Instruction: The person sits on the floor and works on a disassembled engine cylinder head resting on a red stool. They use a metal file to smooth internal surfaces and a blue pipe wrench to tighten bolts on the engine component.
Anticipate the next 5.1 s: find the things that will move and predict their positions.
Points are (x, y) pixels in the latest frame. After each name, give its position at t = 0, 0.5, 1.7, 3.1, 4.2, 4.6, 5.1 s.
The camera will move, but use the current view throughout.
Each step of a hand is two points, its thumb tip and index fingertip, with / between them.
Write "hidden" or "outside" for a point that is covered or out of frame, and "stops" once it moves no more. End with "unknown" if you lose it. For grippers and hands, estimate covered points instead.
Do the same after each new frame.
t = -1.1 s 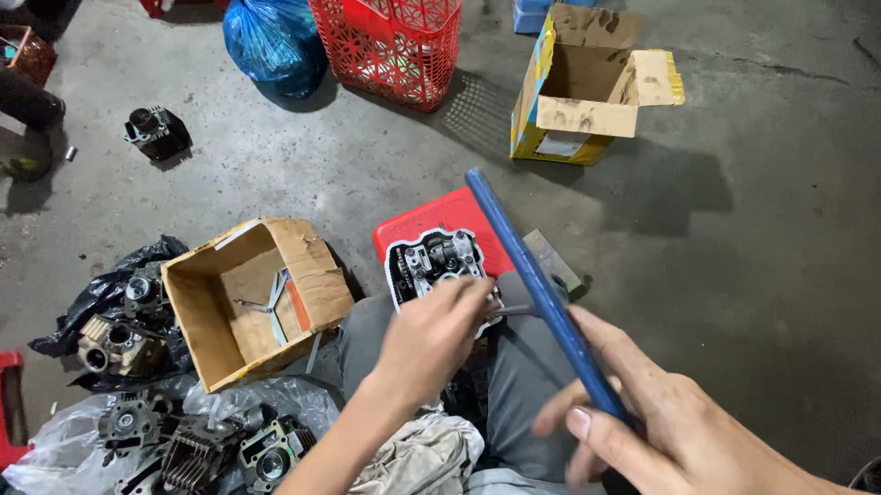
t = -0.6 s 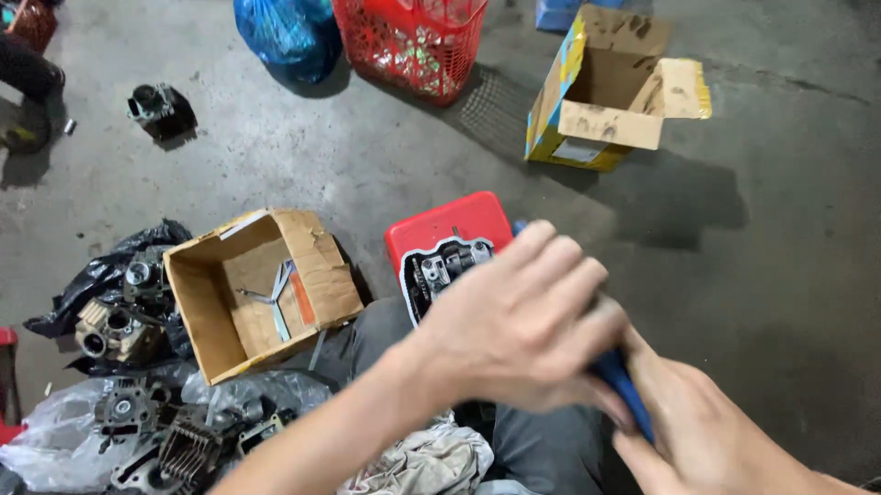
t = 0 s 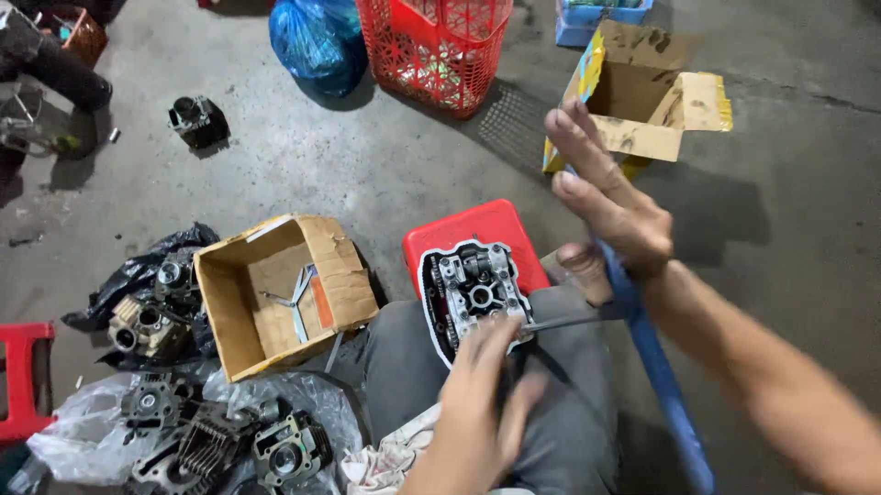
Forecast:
blue T-handle socket wrench: (626, 305) (579, 268) (569, 276) (583, 262) (481, 238) (478, 232) (482, 249)
left hand: (524, 399)/(520, 345) (542, 316)/(533, 303) (544, 320)/(523, 318) (535, 317)/(539, 317) (472, 294)/(469, 292) (468, 286)/(460, 284) (471, 291)/(479, 285)
right hand: (536, 262)/(526, 210) (554, 328)/(588, 262) (547, 297)/(571, 273) (581, 286)/(554, 259) (466, 258)/(466, 240) (484, 239)/(464, 235) (518, 245)/(492, 211)

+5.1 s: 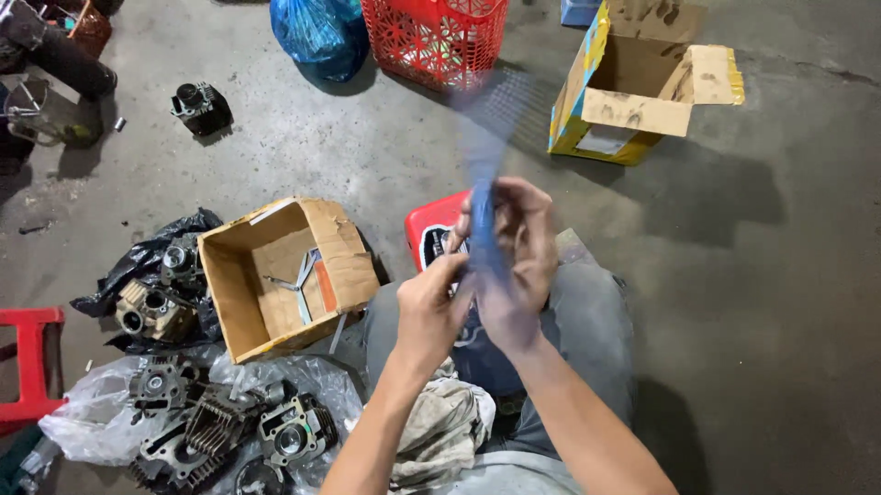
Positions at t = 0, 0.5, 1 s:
blue T-handle socket wrench: (483, 227) (465, 206) (477, 208)
left hand: (473, 272)/(481, 265) (474, 265)/(464, 260) (468, 273)/(474, 240)
right hand: (517, 219)/(492, 186) (458, 226)/(476, 204) (458, 232)/(468, 175)

